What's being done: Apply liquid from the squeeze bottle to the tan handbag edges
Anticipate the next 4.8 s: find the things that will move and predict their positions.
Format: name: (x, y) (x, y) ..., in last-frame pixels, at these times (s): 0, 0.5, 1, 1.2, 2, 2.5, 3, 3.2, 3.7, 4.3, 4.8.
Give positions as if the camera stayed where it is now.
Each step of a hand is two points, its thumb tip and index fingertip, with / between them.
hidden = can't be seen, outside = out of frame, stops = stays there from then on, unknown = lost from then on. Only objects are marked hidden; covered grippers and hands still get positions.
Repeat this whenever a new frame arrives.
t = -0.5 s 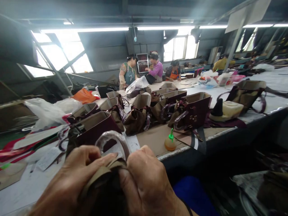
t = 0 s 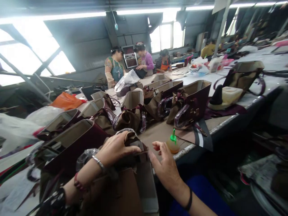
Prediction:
tan handbag: (124, 183) (138, 168) (141, 154) (145, 150) (149, 155) (150, 150) stops
squeeze bottle with green nozzle: (173, 145) (173, 145) (173, 144) (174, 144) (199, 153) (190, 141) (186, 134) (186, 136) (186, 135) (185, 133) (186, 135)
left hand: (136, 146)/(133, 138) (143, 141)/(144, 141) (145, 138)/(147, 141) (150, 134)/(151, 138) (157, 131)/(156, 132) stops
right hand: (149, 152)/(151, 145) (157, 171)/(153, 159) (170, 148)/(177, 138) (172, 146)/(177, 138) (194, 156)/(195, 146) (187, 144)/(185, 136) (182, 137)/(182, 135) (182, 136)/(182, 136) (182, 136)/(184, 136) (180, 133)/(184, 134) (182, 136)/(184, 137)

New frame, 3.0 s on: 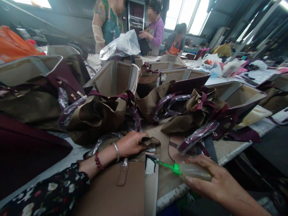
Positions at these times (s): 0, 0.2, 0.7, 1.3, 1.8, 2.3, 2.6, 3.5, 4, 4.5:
tan handbag: (122, 185) (122, 184) (122, 184) (122, 184) (122, 185) (121, 184) (122, 184) (123, 188) (122, 189) (116, 199)
squeeze bottle with green nozzle: (194, 173) (195, 178) (193, 173) (190, 165) (193, 175) (193, 169) (193, 167) (200, 208) (194, 179) (200, 207)
right hand: (188, 178)/(185, 167) (188, 177)/(185, 172) (188, 175)/(186, 170) (185, 167)/(186, 164) (189, 179)/(187, 172) (188, 172)/(187, 167) (188, 171)/(187, 165) outside/(192, 206) (190, 185)/(186, 176) outside/(190, 209)

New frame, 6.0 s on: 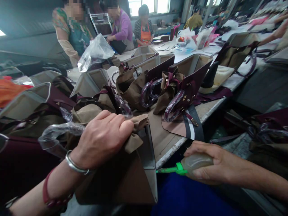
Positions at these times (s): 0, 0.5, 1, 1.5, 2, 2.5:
tan handbag: (118, 162) (117, 170) (123, 161) (124, 163) (121, 160) (117, 169)
squeeze bottle with green nozzle: (196, 166) (193, 168) (178, 156) (176, 156) (175, 151) (175, 164)
left hand: (127, 124)/(124, 134) (130, 128)/(123, 141) (131, 137)/(124, 151) (134, 134)/(125, 147) (130, 140)/(124, 152) (126, 163)/(123, 174)
right hand: (196, 174)/(187, 161) (193, 177)/(184, 165) (176, 161)/(173, 152) (176, 160)/(173, 153) (174, 158)/(172, 150) (175, 171)/(171, 163)

